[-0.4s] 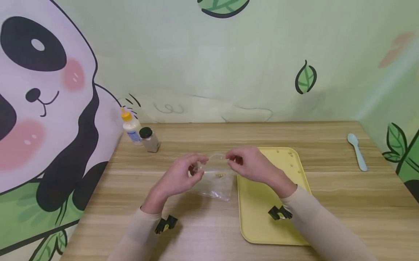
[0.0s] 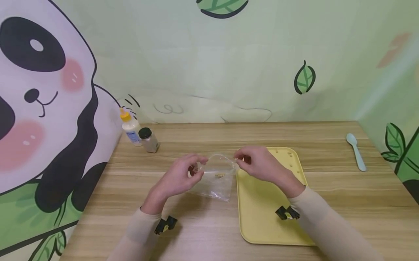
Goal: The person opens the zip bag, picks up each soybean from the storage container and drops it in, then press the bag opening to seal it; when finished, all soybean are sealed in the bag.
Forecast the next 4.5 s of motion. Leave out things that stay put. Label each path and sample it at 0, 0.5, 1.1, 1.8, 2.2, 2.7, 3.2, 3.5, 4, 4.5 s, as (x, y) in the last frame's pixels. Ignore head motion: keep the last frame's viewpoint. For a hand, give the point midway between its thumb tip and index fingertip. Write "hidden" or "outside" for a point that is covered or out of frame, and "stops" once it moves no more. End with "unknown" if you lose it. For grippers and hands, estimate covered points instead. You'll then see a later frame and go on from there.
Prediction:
soybean: hidden hidden hidden hidden (272, 168) (272, 168) (272, 168) (272, 169) (268, 164) (263, 161)
right hand: (232, 158) (242, 157) (254, 158) (263, 163) (265, 165) (266, 165) (265, 166) (264, 165) (261, 162) (257, 159)

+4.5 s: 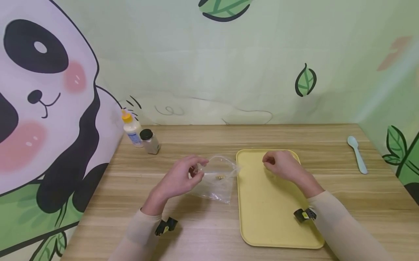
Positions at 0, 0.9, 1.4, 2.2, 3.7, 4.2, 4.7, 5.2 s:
soybean: (264, 162) (247, 154) (232, 153) (215, 161) hidden hidden hidden hidden
right hand: (258, 161) (241, 155) (228, 154) (213, 161) (238, 157) (251, 160) (261, 165) (265, 170)

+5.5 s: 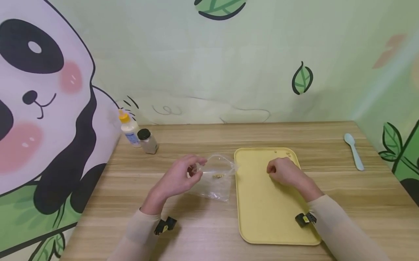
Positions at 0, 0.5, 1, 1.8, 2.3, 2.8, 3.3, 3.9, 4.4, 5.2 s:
soybean: hidden (270, 174) (269, 173) (263, 164) (254, 158) (241, 155) (226, 154) (213, 160) hidden hidden
right hand: (263, 170) (263, 170) (262, 169) (256, 162) (248, 157) (236, 154) (223, 154) (210, 160) (211, 161) (236, 148)

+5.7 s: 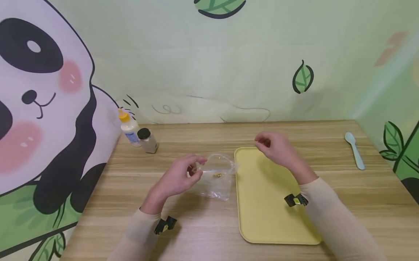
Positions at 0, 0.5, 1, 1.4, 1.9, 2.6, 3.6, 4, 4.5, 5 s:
soybean: hidden hidden hidden hidden hidden (275, 151) (275, 152) (273, 151) (270, 148) (266, 146)
right hand: (249, 143) (257, 142) (262, 142) (265, 146) (268, 148) (268, 150) (268, 151) (266, 149) (263, 146) (259, 145)

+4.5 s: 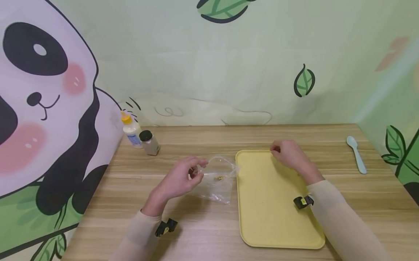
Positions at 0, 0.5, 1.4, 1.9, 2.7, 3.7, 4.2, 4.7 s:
soybean: (271, 151) (267, 149) (244, 152) (231, 159) (224, 162) hidden hidden hidden
right hand: (264, 149) (260, 147) (239, 153) (227, 159) (221, 161) (244, 154) (256, 153) (266, 155)

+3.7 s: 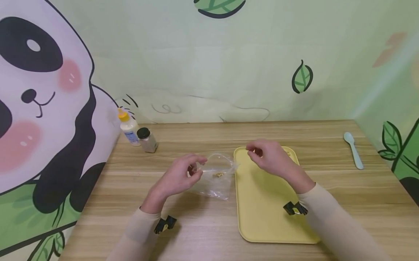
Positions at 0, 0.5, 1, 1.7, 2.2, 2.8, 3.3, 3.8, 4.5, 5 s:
right hand: (243, 151) (254, 150) (264, 152) (280, 158) (285, 163) (287, 165) (287, 167) (287, 167) (289, 166) (287, 162)

